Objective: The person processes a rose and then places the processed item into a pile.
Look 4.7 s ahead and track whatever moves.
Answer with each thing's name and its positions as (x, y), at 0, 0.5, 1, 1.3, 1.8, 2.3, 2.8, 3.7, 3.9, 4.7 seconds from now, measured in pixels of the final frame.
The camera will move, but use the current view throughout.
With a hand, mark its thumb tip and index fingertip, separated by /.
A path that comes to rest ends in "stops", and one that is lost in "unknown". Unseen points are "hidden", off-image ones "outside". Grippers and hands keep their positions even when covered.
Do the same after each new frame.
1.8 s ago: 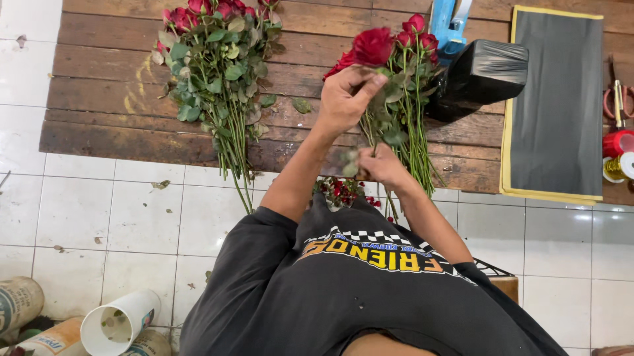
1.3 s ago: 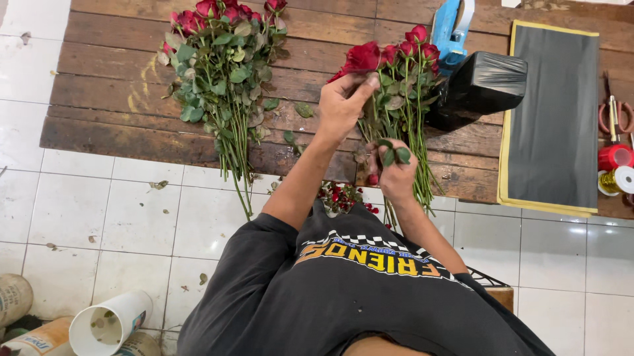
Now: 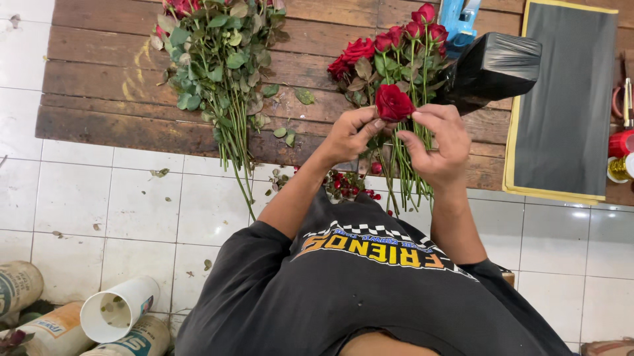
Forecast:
long-stemmed red rose: (392, 117) (368, 117) (370, 80) (411, 87) hidden hidden hidden hidden hidden hidden
long-stemmed red rose: hidden hidden hidden hidden (247, 50) (344, 24) (395, 64) (426, 99) (420, 103) (417, 125)
left hand: (388, 121)/(394, 132) (360, 108)/(369, 115) (286, 98)/(284, 95) (245, 101)/(246, 106) (250, 109)/(250, 111) (321, 130)/(322, 129) (356, 70)/(362, 60) (418, 100)/(419, 103) (412, 100)/(416, 101) (412, 108)/(409, 122)
right hand: (397, 132)/(414, 116) (408, 162)/(414, 127) (392, 143)/(391, 131) (408, 143)/(411, 127) (355, 153)/(363, 138) (353, 142)/(351, 128) (387, 132)/(388, 122) (412, 102)/(432, 92) (433, 107)/(433, 111) (429, 125)/(440, 105)

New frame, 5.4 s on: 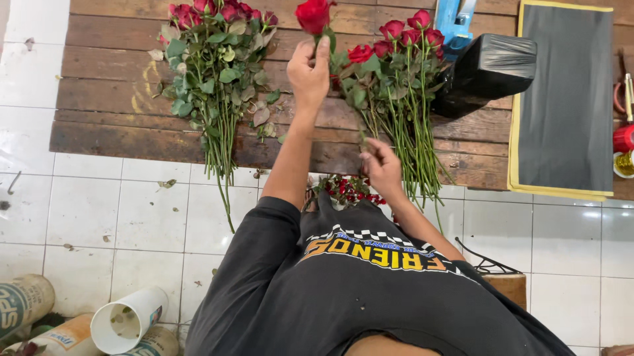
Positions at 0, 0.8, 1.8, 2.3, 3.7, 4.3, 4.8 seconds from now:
long-stemmed red rose: (337, 69) (408, 85) hidden hidden hidden hidden hidden
long-stemmed red rose: hidden (230, 74) (411, 30) (387, 60) (386, 100) (390, 100) (381, 107)
left hand: (326, 41)/(327, 56) (229, 123)/(227, 131) (365, 55)/(374, 57) (390, 14)/(392, 11) (380, 101)/(377, 111) (380, 103)/(381, 109) (375, 100)/(378, 114)
right hand: (365, 155)/(362, 140) (408, 144)/(413, 138) (409, 92)/(408, 77) (402, 139)/(388, 136) (379, 102)/(395, 89) (379, 102)/(397, 98) (404, 114)/(420, 83)

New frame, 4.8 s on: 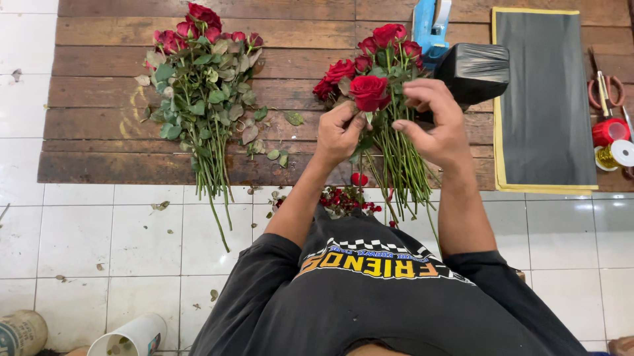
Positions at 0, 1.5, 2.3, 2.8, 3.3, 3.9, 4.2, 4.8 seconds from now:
long-stemmed red rose: (371, 117) (399, 88) hidden hidden hidden hidden hidden hidden
large open red rose: (203, 26) (213, 77) (366, 42) (340, 52) (341, 79) (333, 73) (358, 82) (343, 96)
long-stemmed red rose: hidden hidden (236, 79) (245, 106) stops
left hand: (364, 111)/(368, 124) (230, 153)/(232, 164) (272, 148)/(270, 141) (308, 47)/(315, 41) (336, 52)/(338, 56) (327, 64)/(331, 56) (346, 70)/(351, 69) (335, 71)/(338, 72)
right hand: (393, 123)/(406, 92) (402, 135)/(406, 125) (367, 107)/(364, 99) (375, 158)/(373, 151) (362, 153)/(366, 136) (389, 155)/(387, 123) (370, 131)/(364, 122) (370, 158)/(366, 154)

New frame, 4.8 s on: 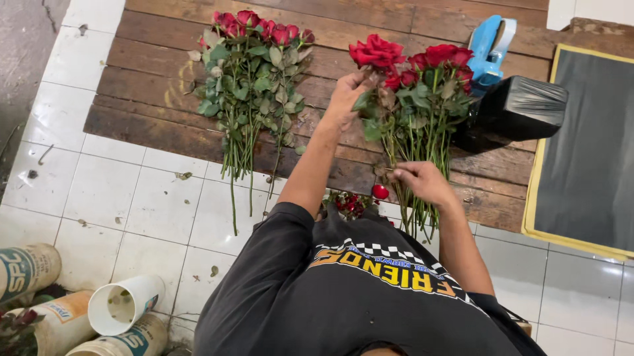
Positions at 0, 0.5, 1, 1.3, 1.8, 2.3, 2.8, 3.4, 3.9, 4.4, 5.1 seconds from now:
large open red rose: (381, 104) (394, 110) (389, 111) (389, 117) (378, 130) (380, 143) (365, 140) (350, 127) (378, 144) (382, 145) (388, 143)
left hand: (379, 77)/(382, 79) (397, 94)/(396, 92) (393, 95)/(386, 105) (388, 97)/(389, 108) (377, 111)/(389, 122) (380, 129)/(383, 135) (367, 121)/(367, 120) (337, 101)/(344, 103) (371, 123)/(374, 134) (375, 129)/(375, 135) (379, 125)/(387, 131)
right hand: (396, 170)/(393, 166) (406, 94)/(411, 93) (409, 89)/(409, 82) (405, 98)/(407, 88) (412, 152)/(408, 147) (383, 124)/(390, 116) (400, 138)/(402, 136) (394, 197)/(390, 182) (387, 130)/(386, 124) (387, 124)/(389, 122) (407, 142)/(404, 138)

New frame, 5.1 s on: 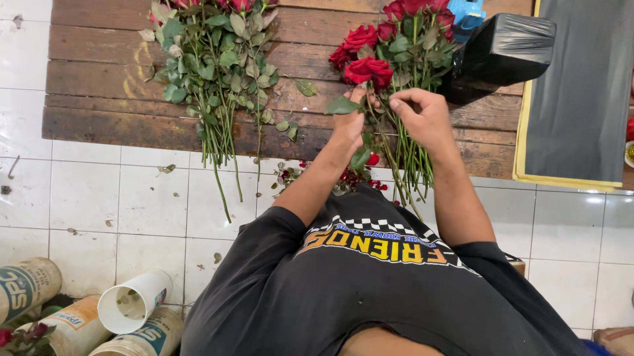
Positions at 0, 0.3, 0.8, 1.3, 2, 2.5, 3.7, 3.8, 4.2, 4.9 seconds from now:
large open red rose: (373, 107) (376, 109) (375, 109) (372, 103) (389, 96) (377, 98) (437, 53) (437, 51) (445, 45) (445, 45)
long-stemmed red rose: (257, 64) (257, 64) (257, 64) (257, 64) (257, 64) (257, 64) (258, 66) (264, 59) (361, 45) (360, 91)
left hand: (363, 88)/(371, 93) (371, 90)/(375, 98) (371, 93)/(374, 97) (364, 80)/(367, 86) (385, 86)/(379, 91) (376, 89)/(375, 93) (265, 118)/(263, 119) (275, 116)/(279, 118) (372, 126)/(375, 127) (354, 89)/(358, 91)
right hand: (394, 104)/(391, 99) (385, 87)/(394, 77) (380, 88)/(381, 89) (423, 134)/(423, 117) (402, 79)/(406, 70) (404, 94)/(411, 94) (433, 120)/(434, 110) (431, 121)/(437, 109) (368, 92)/(382, 65) (392, 133)/(392, 112)

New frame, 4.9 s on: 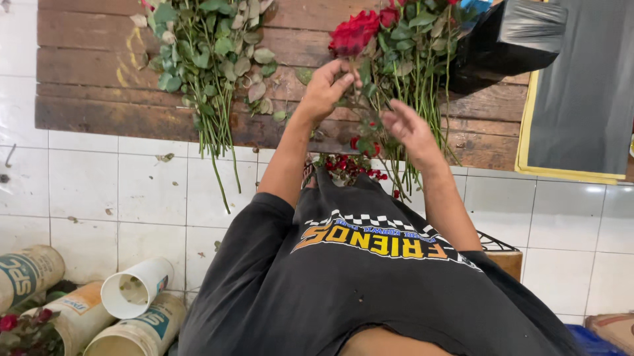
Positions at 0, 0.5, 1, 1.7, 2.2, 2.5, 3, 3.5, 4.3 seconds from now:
long-stemmed red rose: (361, 79) (366, 60) (363, 59) (377, 96) (381, 102) (380, 119) (329, 69) (376, 53) hidden
left hand: (354, 76)/(358, 79) (366, 44)/(371, 48) (350, 46)/(358, 40) (365, 85)/(373, 95) (372, 91)/(380, 107) (374, 108)/(380, 133) (319, 49)/(330, 50) (268, 80)/(255, 81) (235, 97)/(236, 92)
right hand: (392, 123)/(393, 101) (367, 126)/(376, 142) (385, 188)/(390, 165) (386, 93)/(393, 89) (382, 102)/(388, 92) (408, 122)/(411, 118) (361, 144)/(357, 131) (404, 121)/(400, 106) (377, 123)/(384, 108)

